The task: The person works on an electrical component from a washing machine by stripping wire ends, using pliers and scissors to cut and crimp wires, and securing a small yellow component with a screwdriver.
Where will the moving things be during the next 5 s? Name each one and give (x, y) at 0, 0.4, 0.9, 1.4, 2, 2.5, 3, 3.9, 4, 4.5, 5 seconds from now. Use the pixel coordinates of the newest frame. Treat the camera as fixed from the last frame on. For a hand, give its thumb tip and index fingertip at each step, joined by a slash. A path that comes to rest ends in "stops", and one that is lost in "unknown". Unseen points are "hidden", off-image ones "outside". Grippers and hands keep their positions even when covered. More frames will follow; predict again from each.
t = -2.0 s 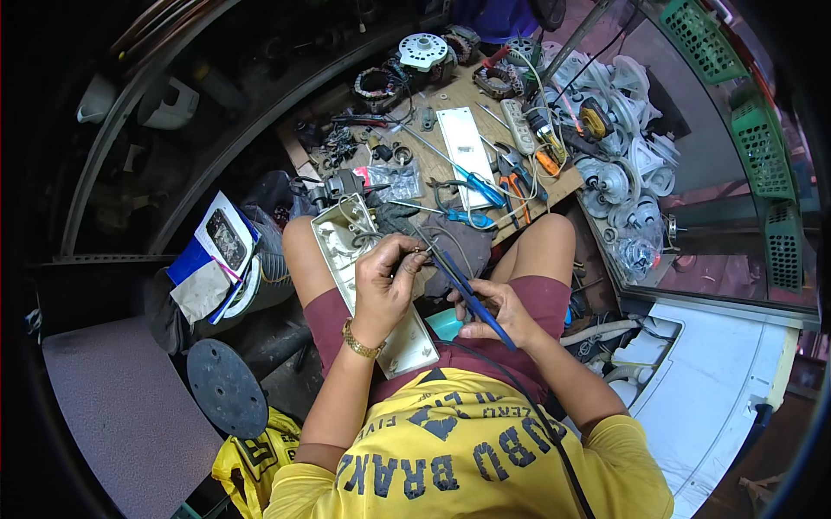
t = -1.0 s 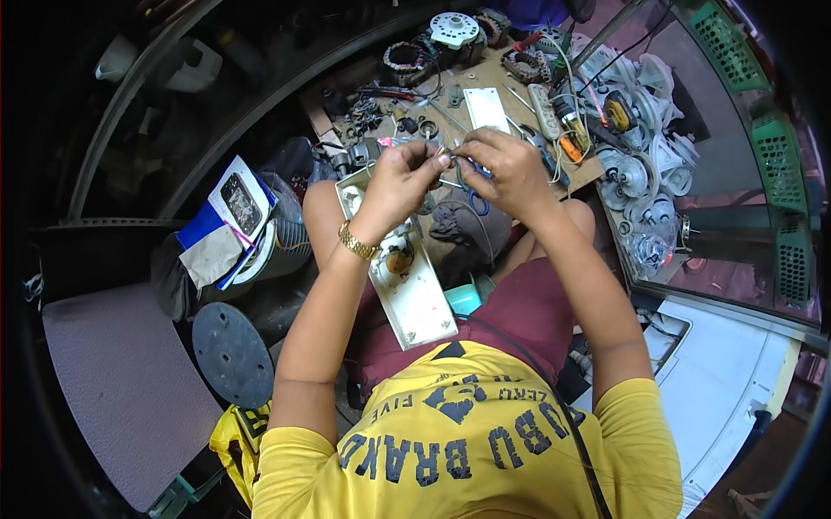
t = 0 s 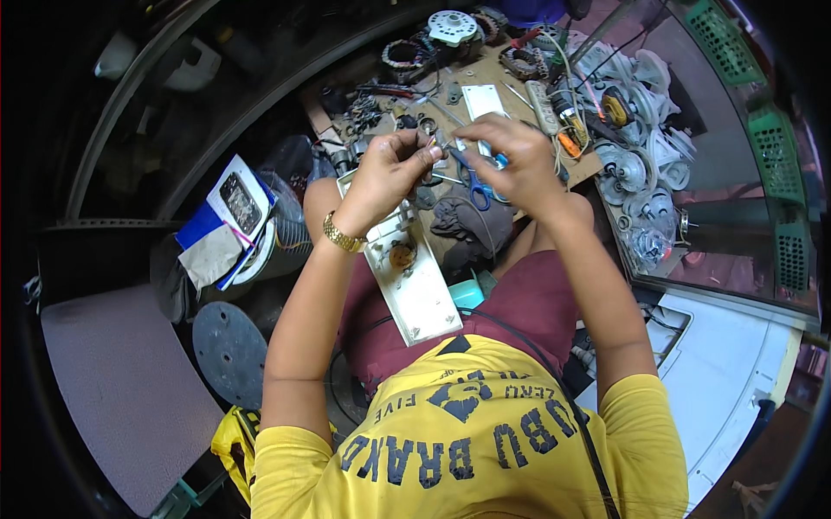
blue-handled scissors: (473, 180) (473, 180) (473, 180) (473, 180) (473, 180) (473, 180) (473, 180) (458, 219) (456, 226) stops
black cable with coloured wires: (430, 144) (447, 160) (411, 184) (357, 168) (393, 218) (361, 236) (362, 241) (392, 248) stops
left hand: (440, 151)/(439, 158) (451, 166)/(446, 172) (436, 155)/(431, 160) (353, 102)/(366, 98) (376, 222)/(375, 213) (328, 206)/(325, 185) (365, 237)/(364, 230) (399, 243)/(392, 235) (397, 245)/(394, 235) (397, 248)/(394, 236) (406, 244)/(396, 232)
right hand: (465, 156)/(458, 135) (461, 172)/(465, 156) (547, 124)/(549, 125) (430, 253)/(427, 234) (420, 230)/(420, 222) (415, 249)/(410, 238) (413, 223)/(410, 207) (483, 266)/(480, 226) (489, 277)/(482, 234) (505, 267)/(481, 234) (504, 267)/(482, 235)

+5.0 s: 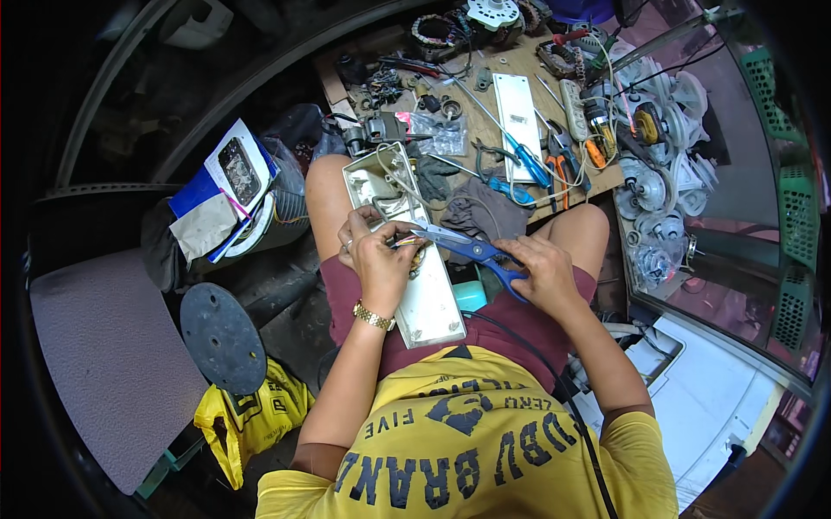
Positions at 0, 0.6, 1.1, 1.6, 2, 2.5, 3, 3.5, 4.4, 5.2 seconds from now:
blue-handled scissors: (473, 249) (473, 249) (468, 261) (464, 263) (466, 250) (463, 260) (460, 258) (463, 262) (465, 255) (504, 211)
black cable with coloured wires: (400, 243) (403, 243) (403, 241) (404, 236) (404, 237) (408, 237) (407, 234) (405, 233) (411, 223) (394, 231)
right hand: (515, 281)/(497, 245) (514, 275)/(494, 243) (486, 287)/(480, 257) (470, 303)/(468, 273) (485, 277)/(484, 247) (469, 290)/(477, 257) (471, 303)/(459, 274) (495, 285)/(451, 283) (466, 298)/(460, 258) (516, 252)/(473, 225)

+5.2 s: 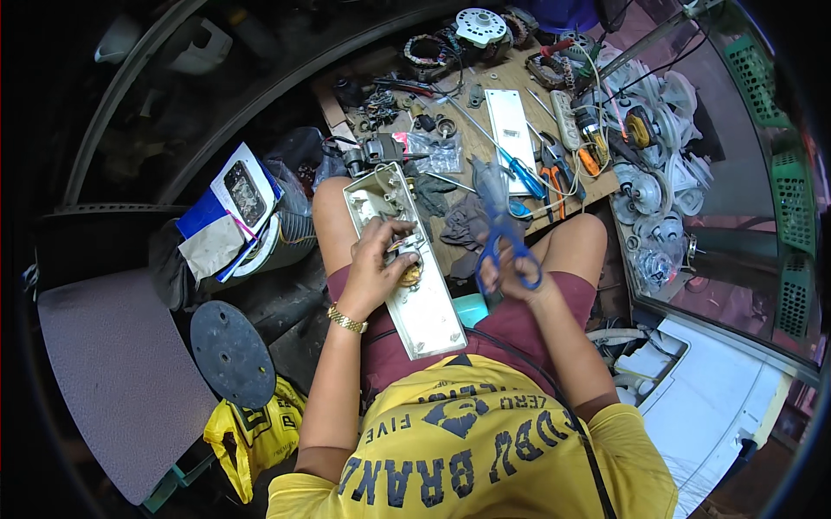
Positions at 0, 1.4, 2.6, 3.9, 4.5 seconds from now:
blue-handled scissors: (500, 223) (508, 166) stops
black cable with coloured wires: (396, 247) (405, 236) (412, 243) (422, 244) (423, 243)
left hand: (411, 258)/(409, 235) (413, 237)/(405, 233) (422, 248)/(415, 241) (421, 263)/(419, 263) (420, 261)/(417, 259)
right hand: (513, 262)/(472, 239) (429, 233)/(429, 222) (436, 257)/(437, 248) (433, 251)/(437, 261) (434, 254)/(439, 242)

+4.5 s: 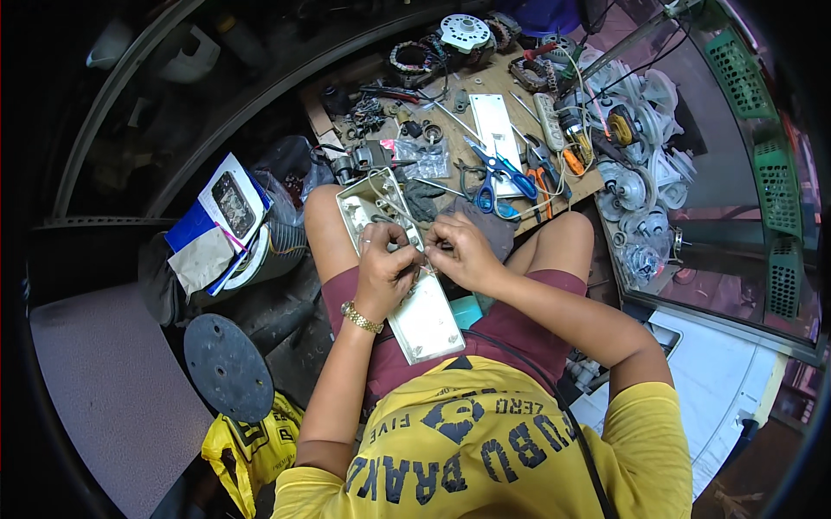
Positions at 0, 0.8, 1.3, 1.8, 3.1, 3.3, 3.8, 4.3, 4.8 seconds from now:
long cream plastic housing: (414, 279) (419, 278) (415, 278) (415, 278) (397, 256) (397, 253) (398, 269) stops
left hand: (413, 267)/(411, 264) (416, 264)/(410, 259) (417, 261)/(412, 254) (416, 262)/(413, 254) (419, 270)/(416, 261) (418, 266)/(415, 255) (338, 135)/(337, 138) (346, 141)/(345, 139) (360, 117)/(356, 116)
right hand: (426, 259)/(430, 247) (429, 252)/(433, 256) (440, 260)/(436, 249) (432, 254)/(434, 259) (433, 264)/(438, 265) (430, 260)/(437, 250) (469, 224)/(466, 231) (542, 169)/(546, 169) (538, 179)/(542, 176)

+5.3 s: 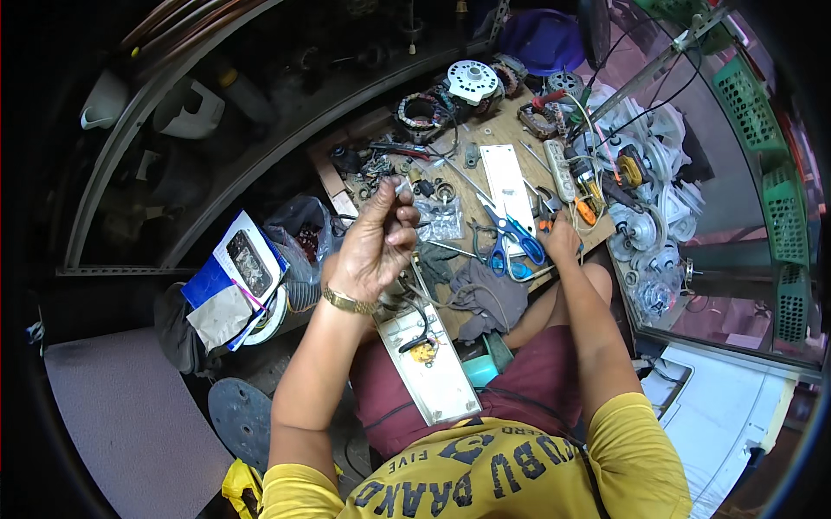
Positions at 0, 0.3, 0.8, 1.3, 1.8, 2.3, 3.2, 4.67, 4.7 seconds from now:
orange and grey pliers: (544, 218) (544, 218) (544, 218) (544, 218) (544, 218) (544, 218) (544, 218) (518, 348) (516, 349)
long cream plastic housing: (421, 345) (421, 345) (421, 345) (421, 345) (402, 343) stops
small wire crimp cap: (401, 186) hidden hidden hidden hidden hidden (485, 321) (507, 300) (506, 302)
left hand: (379, 181)/(395, 180) (417, 199)/(424, 198) (275, 275)/(286, 264) (369, 336)/(353, 326) (367, 344)/(354, 325) (369, 341)/(359, 321) (478, 328)/(476, 320) (496, 308)/(492, 305) (496, 310)/(492, 305)
right hand: (544, 229)/(555, 219) (559, 209)/(564, 207) (447, 258)/(444, 255) (503, 280)/(498, 276) (434, 324)/(426, 315) (388, 301)/(388, 295) (489, 328)/(491, 319) (530, 387)/(512, 370) (530, 389)/(511, 371)

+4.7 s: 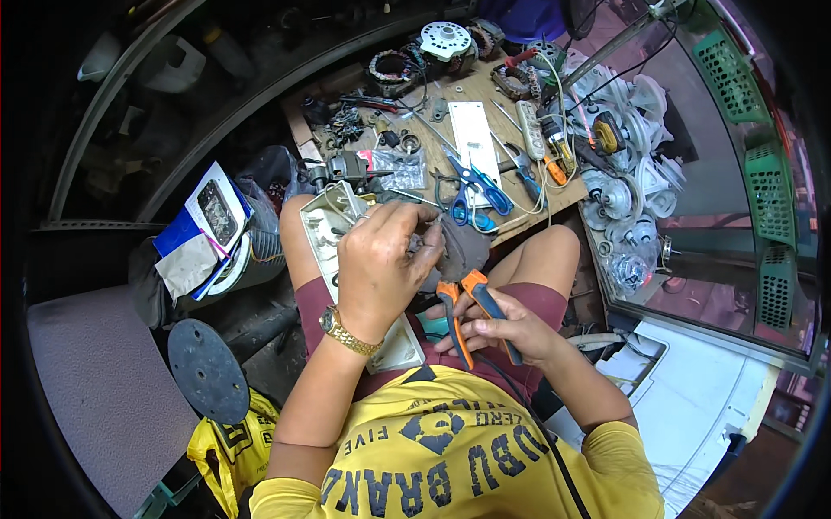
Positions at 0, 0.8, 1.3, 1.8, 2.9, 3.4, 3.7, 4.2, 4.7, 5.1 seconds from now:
orange and grey pliers: (462, 288) (471, 292) (473, 294) (474, 296) (475, 304) (476, 307) (475, 309) (475, 309) (482, 306) (484, 305)
small wire crimp cap: (439, 219) (441, 239) (445, 241) (446, 243) (458, 248) (459, 249) (460, 249) (462, 248) (470, 258) (470, 252)
left hand: (429, 228)/(424, 222) (437, 246)/(428, 237) (440, 251)/(426, 246) (440, 253)/(429, 249) (450, 260)/(440, 251) (453, 262)/(439, 255) (453, 262)/(438, 257) (455, 261)/(441, 256) (457, 267)/(462, 245) (462, 264)/(454, 249)
right hand: (472, 325)/(453, 307) (481, 351)/(470, 327) (484, 348)/(484, 329) (482, 350)/(483, 331) (482, 369)/(445, 339) (484, 372)/(446, 341) (482, 373)/(448, 342) (477, 375)/(447, 343) (497, 373)/(429, 328) (498, 375)/(430, 330)

